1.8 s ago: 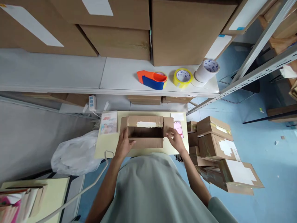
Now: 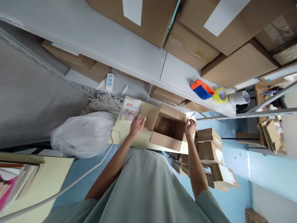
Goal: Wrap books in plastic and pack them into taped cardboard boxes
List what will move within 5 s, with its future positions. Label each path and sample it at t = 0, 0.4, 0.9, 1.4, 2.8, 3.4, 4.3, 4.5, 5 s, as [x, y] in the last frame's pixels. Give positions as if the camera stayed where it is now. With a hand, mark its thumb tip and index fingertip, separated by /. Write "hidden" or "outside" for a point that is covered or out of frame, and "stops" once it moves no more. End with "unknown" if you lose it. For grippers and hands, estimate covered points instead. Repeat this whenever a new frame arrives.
small cardboard box with white labels: [168, 128] [168, 128] [168, 127] [170, 129] [173, 128] [168, 128] [172, 123] stops
plastic-wrapped book: [130, 110] [130, 109] [133, 109] [159, 99] [182, 131] [185, 129] stops
left hand: [145, 119]/[142, 115] [135, 112]/[124, 109] [135, 113]/[126, 108] [157, 107]/[146, 97] [165, 130]/[169, 122] [154, 121]/[143, 113] [163, 131]/[163, 118] [164, 123]/[160, 109] [160, 125]/[154, 115]
right hand: [189, 119]/[186, 119] [188, 136]/[186, 135] [186, 139]/[184, 139] [189, 136]/[186, 135] [191, 138]/[188, 136] [183, 134]/[184, 127] [192, 135]/[189, 132] [194, 133]/[189, 131] [189, 115]/[188, 114]

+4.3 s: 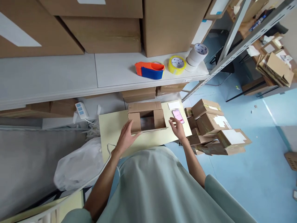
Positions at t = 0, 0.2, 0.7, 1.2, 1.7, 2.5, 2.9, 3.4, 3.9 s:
small cardboard box with white labels: [147, 118] [146, 117] [147, 119] [148, 122] [148, 124] [148, 122] [146, 123] stops
orange and blue tape dispenser: [150, 70] [150, 70] [150, 70] [150, 70] [150, 70] [150, 70] [150, 70] [149, 70] [142, 100]
left hand: [140, 132]/[133, 119] [139, 123]/[127, 112] [138, 126]/[127, 120] [135, 128]/[128, 120] [133, 128]/[133, 125] [130, 128]/[132, 124] [130, 125]/[132, 121] [120, 106]/[121, 97] [109, 124]/[109, 113]
right hand: [169, 120]/[168, 118] [170, 118]/[169, 117] [160, 102]/[163, 100] [161, 116]/[161, 117] [163, 119]/[162, 116] [162, 118]/[161, 116] [158, 108]/[159, 105] [144, 74]/[150, 67] [140, 107]/[144, 99]

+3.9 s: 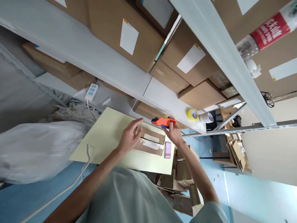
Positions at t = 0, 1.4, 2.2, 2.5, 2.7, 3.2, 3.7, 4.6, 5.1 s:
small cardboard box with white labels: [149, 141] [141, 137] [140, 139] [141, 140] [142, 140] [145, 140] [146, 141] [150, 143] [147, 143]
orange and blue tape dispenser: [164, 123] [149, 154] [154, 146] [155, 147] [165, 145] [154, 135] [148, 137] [164, 144] [163, 147]
left hand: [141, 127]/[145, 120] [134, 144]/[134, 146] [126, 137]/[125, 141] [126, 134]/[127, 137] [122, 130]/[122, 134] [131, 131]/[129, 135] [132, 135]/[133, 137] [138, 144]/[140, 135] [136, 144]/[134, 133]
right hand: [161, 127]/[165, 123] [146, 154]/[155, 153] [149, 146]/[160, 148] [149, 146]/[161, 149] [157, 144]/[169, 148] [148, 132]/[161, 137] [143, 133]/[155, 137] [159, 143]/[169, 145] [161, 146]/[166, 147]

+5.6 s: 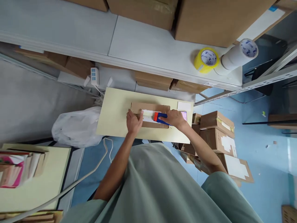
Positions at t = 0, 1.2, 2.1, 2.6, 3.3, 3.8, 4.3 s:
small cardboard box with white labels: [149, 115] [149, 115] [149, 114] [133, 104] [125, 114] stops
orange and blue tape dispenser: [162, 118] [179, 120] [175, 112] [161, 109] [158, 118] [159, 122] [160, 132]
left hand: [141, 112]/[131, 109] [145, 110]/[130, 106] [144, 111]/[133, 108] [122, 110]/[115, 106] [109, 129]/[109, 123] [108, 125]/[110, 123] [135, 117]/[136, 116]
right hand: [160, 118]/[167, 117] [176, 119]/[182, 118] [175, 112]/[175, 115] [158, 112]/[160, 112] [156, 121]/[155, 117] [150, 126]/[155, 119] [156, 138]/[161, 132]

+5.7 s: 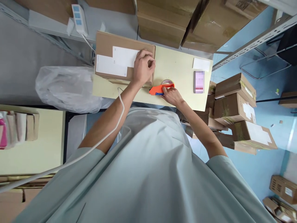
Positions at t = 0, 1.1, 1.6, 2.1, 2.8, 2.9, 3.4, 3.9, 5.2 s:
small cardboard box with white labels: [124, 59] [125, 61] [129, 65] [130, 67] [132, 66] [131, 65] [130, 69] [130, 69] [136, 60]
orange and blue tape dispenser: [162, 89] [161, 89] [157, 95] [161, 95] [168, 87] [166, 89] [147, 96] [159, 93] [154, 91]
left hand: [156, 63]/[154, 64] [154, 63]/[154, 65] [159, 59]/[161, 62] [160, 77]/[163, 77] [161, 80]/[163, 81] [155, 64]/[157, 61] [159, 63]/[158, 54] [159, 72]/[160, 66] [164, 73]/[162, 64]
right hand: [159, 94]/[162, 87] [159, 94]/[161, 88] [157, 98]/[157, 95] [164, 98]/[162, 96] [170, 90]/[168, 87] [168, 91]/[165, 88] [150, 98]/[146, 98] [163, 96]/[161, 94] [156, 94]/[153, 94]

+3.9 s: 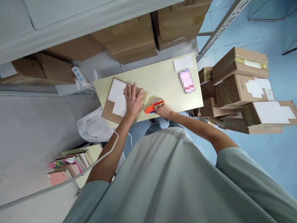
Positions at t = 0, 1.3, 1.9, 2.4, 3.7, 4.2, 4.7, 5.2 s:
small cardboard box with white labels: [123, 102] [124, 95] [128, 100] [131, 99] [126, 101] stops
orange and blue tape dispenser: [154, 107] [149, 108] [158, 111] [171, 88] hidden [164, 87] [164, 90] [163, 93]
left hand: [143, 96]/[143, 89] [148, 96]/[144, 87] [153, 101]/[150, 94] [153, 103]/[153, 98] [152, 106]/[153, 98] [150, 104]/[153, 98] stops
right hand: [158, 109]/[157, 107] [151, 111]/[149, 110] [163, 113]/[160, 111] [172, 93]/[173, 87] unknown

